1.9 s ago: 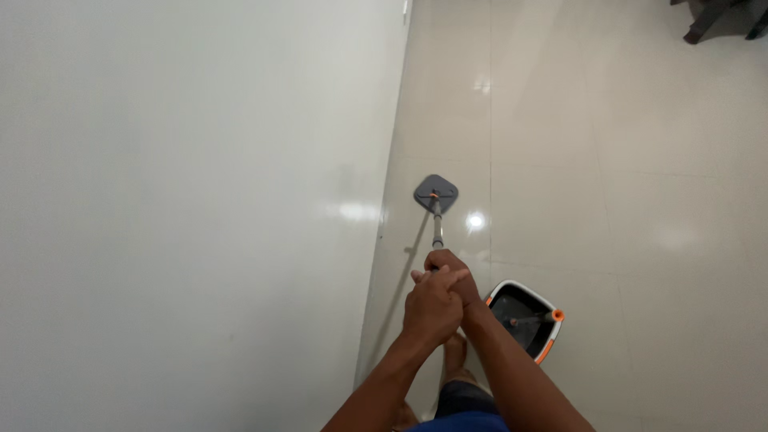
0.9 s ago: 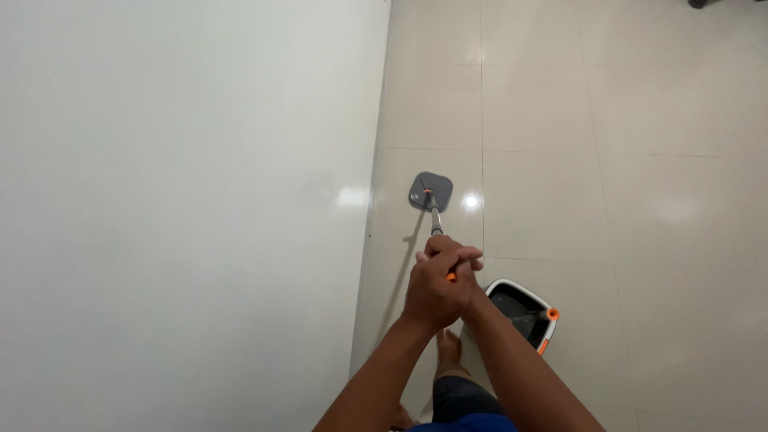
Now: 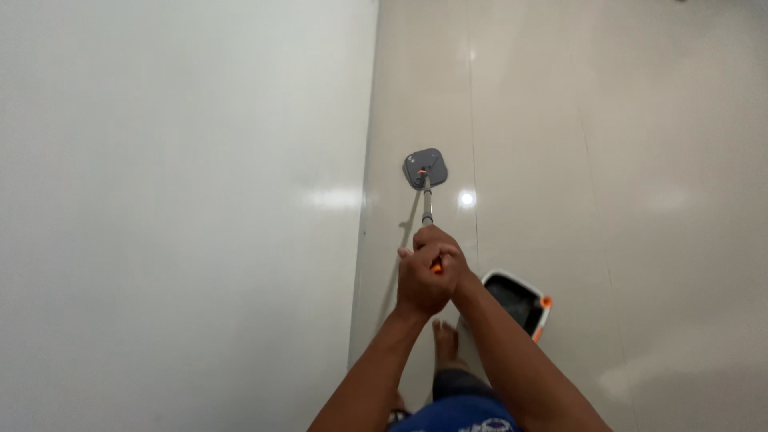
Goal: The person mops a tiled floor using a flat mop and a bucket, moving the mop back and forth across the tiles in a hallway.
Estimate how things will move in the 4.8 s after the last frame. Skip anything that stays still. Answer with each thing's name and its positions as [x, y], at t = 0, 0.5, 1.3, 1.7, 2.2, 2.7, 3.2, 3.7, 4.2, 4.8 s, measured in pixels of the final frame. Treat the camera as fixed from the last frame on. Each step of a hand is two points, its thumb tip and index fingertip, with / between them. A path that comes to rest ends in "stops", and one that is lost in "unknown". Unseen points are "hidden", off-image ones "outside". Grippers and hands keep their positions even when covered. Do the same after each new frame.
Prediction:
gray flat mop with long handle: [427, 198] [446, 248] [446, 225] [440, 220] [440, 221] [448, 284] [446, 287] [438, 226] [438, 228] [448, 225]
left hand: [446, 255]/[454, 255] [466, 317]/[475, 314] [467, 297]/[475, 294] [457, 284]/[464, 282] [464, 289]/[472, 286] [480, 366]/[485, 360] [480, 384]/[486, 381] [459, 308]/[466, 306] [477, 309]/[485, 309] [478, 316]/[486, 320]
right hand: [404, 254]/[423, 251] [414, 298]/[434, 301] [424, 274]/[436, 280] [422, 268]/[431, 270] [421, 277]/[433, 273] [421, 338]/[442, 339] [428, 346]/[446, 348] [426, 287]/[428, 277] [426, 297]/[445, 290] [431, 296]/[451, 297]

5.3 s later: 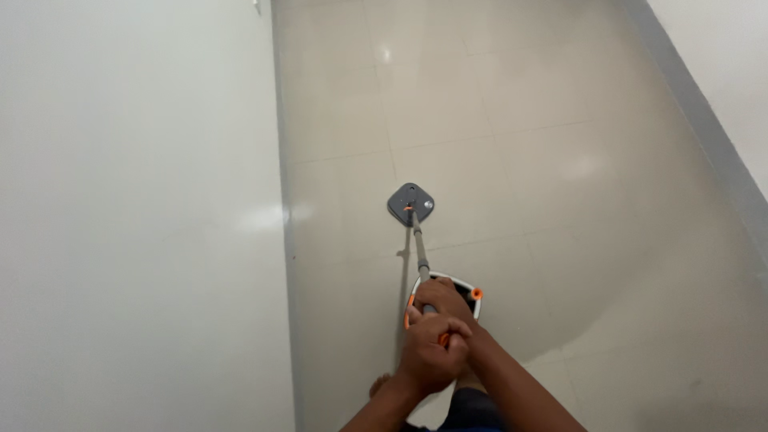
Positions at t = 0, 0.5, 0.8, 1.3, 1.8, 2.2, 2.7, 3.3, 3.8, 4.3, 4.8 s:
gray flat mop with long handle: [419, 240] [412, 232] [416, 233] [419, 234] [418, 229] [419, 233] [415, 242] [416, 235] [417, 214] [417, 212] [428, 228]
left hand: [456, 334]/[465, 334] [452, 314]/[460, 312] [447, 314]/[454, 313] [454, 314]/[459, 314] [442, 312]/[450, 312] [448, 321]/[455, 324] [454, 324]/[461, 325] [454, 320]/[462, 323] [442, 309]/[451, 310] [448, 303]/[457, 301] [455, 306]/[463, 309]
right hand: [407, 310]/[425, 313] [409, 297]/[414, 295] [407, 301]/[412, 297] [413, 290]/[408, 285] [405, 289]/[410, 285] [405, 299]/[417, 302] [403, 310]/[424, 309] [409, 306]/[425, 304] [396, 287]/[417, 288] [405, 277]/[418, 279] [415, 285]/[431, 288]

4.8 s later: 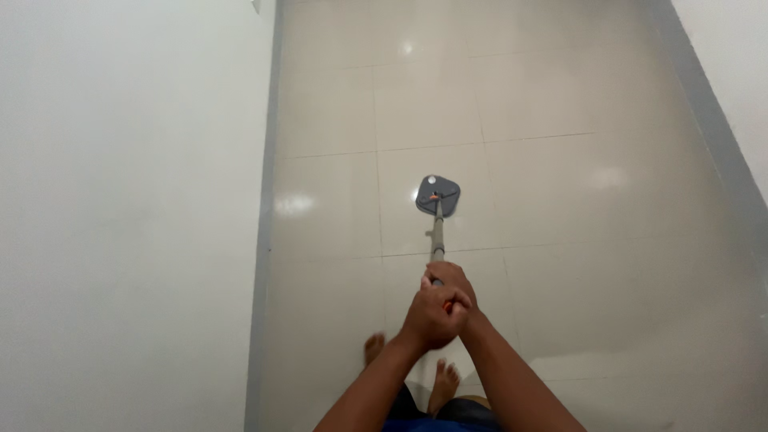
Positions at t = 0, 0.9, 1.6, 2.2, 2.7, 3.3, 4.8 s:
gray flat mop with long handle: [438, 228] [437, 239] [432, 240] [430, 227] [433, 246] [441, 237] [458, 214]
left hand: [457, 304]/[465, 308] [460, 334]/[465, 337] [474, 348]/[481, 348] [464, 317]/[470, 315] [450, 337]/[458, 337] [483, 336]/[489, 338] [472, 309]/[477, 311]
right hand: [422, 281]/[437, 285] [419, 300]/[431, 293] [423, 314]/[437, 316] [420, 292]/[436, 296] [423, 308]/[427, 305] [429, 308]/[450, 307] [440, 278]/[448, 283]

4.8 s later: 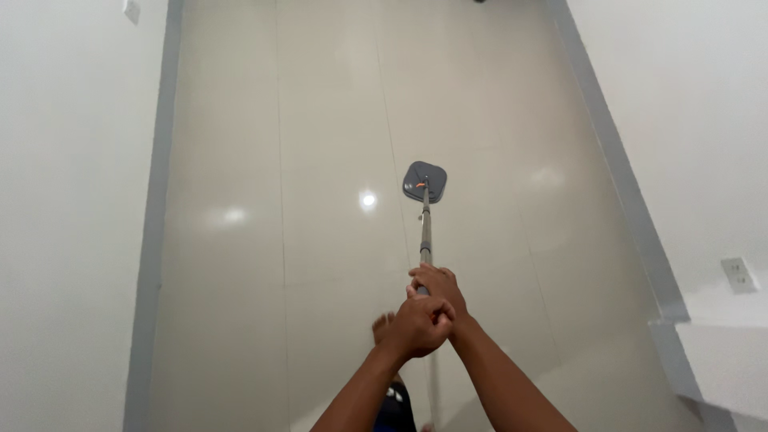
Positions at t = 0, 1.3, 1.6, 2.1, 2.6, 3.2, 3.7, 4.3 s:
gray flat mop with long handle: [426, 223] [425, 225] [410, 216] [406, 220] [405, 237] [406, 258] [394, 262] [380, 244]
left hand: [443, 317]/[448, 319] [444, 310]/[450, 314] [460, 296]/[464, 298] [454, 313]/[455, 315] [449, 310]/[448, 319] [443, 341]/[447, 345] [460, 345]/[466, 351] [440, 333]/[444, 333]
right hand: [409, 288]/[417, 291] [394, 306]/[421, 295] [397, 291]/[421, 282] [398, 293]/[403, 281] [405, 297]/[412, 273] [399, 344]/[412, 313] [397, 354]/[415, 325] [392, 322]/[398, 304]

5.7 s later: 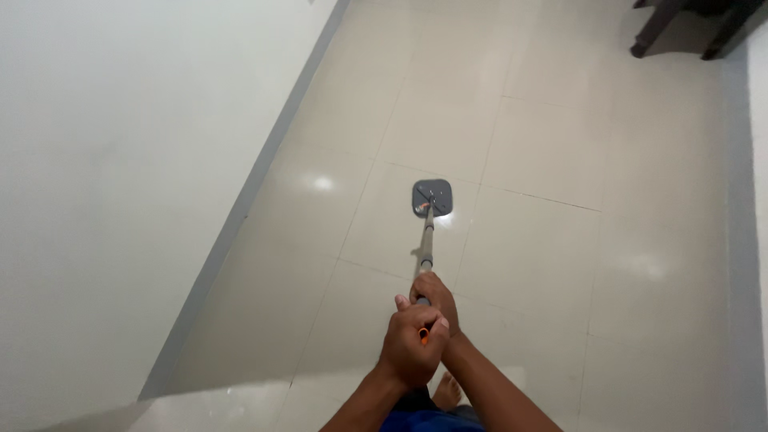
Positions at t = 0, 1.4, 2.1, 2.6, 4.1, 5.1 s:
gray flat mop with long handle: [428, 235] [413, 256] [411, 250] [397, 251] [391, 247] [407, 290]
left hand: [442, 320]/[432, 337] [421, 350]/[414, 357] [430, 346]/[420, 356] [427, 365]/[417, 372] [399, 332]/[387, 298] [407, 406]/[394, 361]
right hand: [397, 295]/[420, 303] [399, 311]/[406, 298] [397, 304]/[404, 302] [379, 329]/[394, 315] [400, 318]/[405, 281] [380, 359]/[392, 363]

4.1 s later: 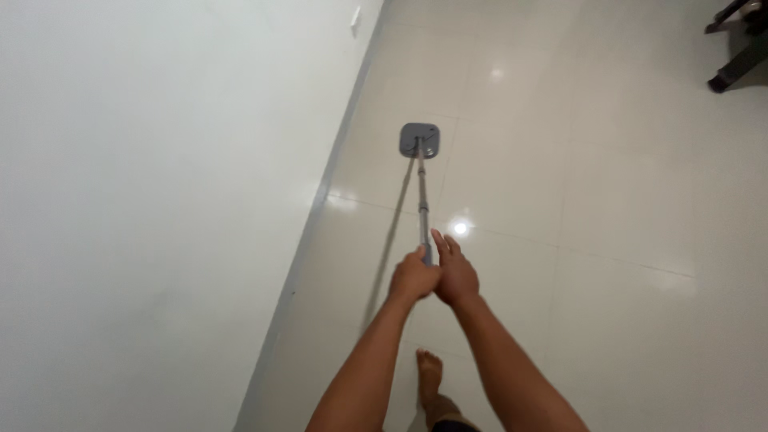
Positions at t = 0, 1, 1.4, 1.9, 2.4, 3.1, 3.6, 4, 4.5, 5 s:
gray flat mop with long handle: [422, 187] [441, 224] [440, 206] [425, 172] [418, 190] [427, 226] [421, 225] [410, 214] [414, 208] [408, 220]
left hand: [433, 271]/[418, 244] [448, 333]/[430, 296] [440, 297]/[431, 267] [417, 242]/[407, 226] [391, 278]/[385, 259] [449, 322]/[428, 293] [455, 314]/[443, 311] [429, 313]/[422, 291] [419, 290]/[413, 267] [409, 304]/[404, 278]
right hand: [430, 268]/[435, 230] [414, 299]/[427, 303] [425, 268]/[428, 258] [452, 317]/[466, 304] [417, 287]/[426, 266] [417, 274]/[420, 284] [418, 279]/[419, 283] [404, 279]/[405, 271] [400, 282]/[410, 258] [384, 292]/[402, 274]

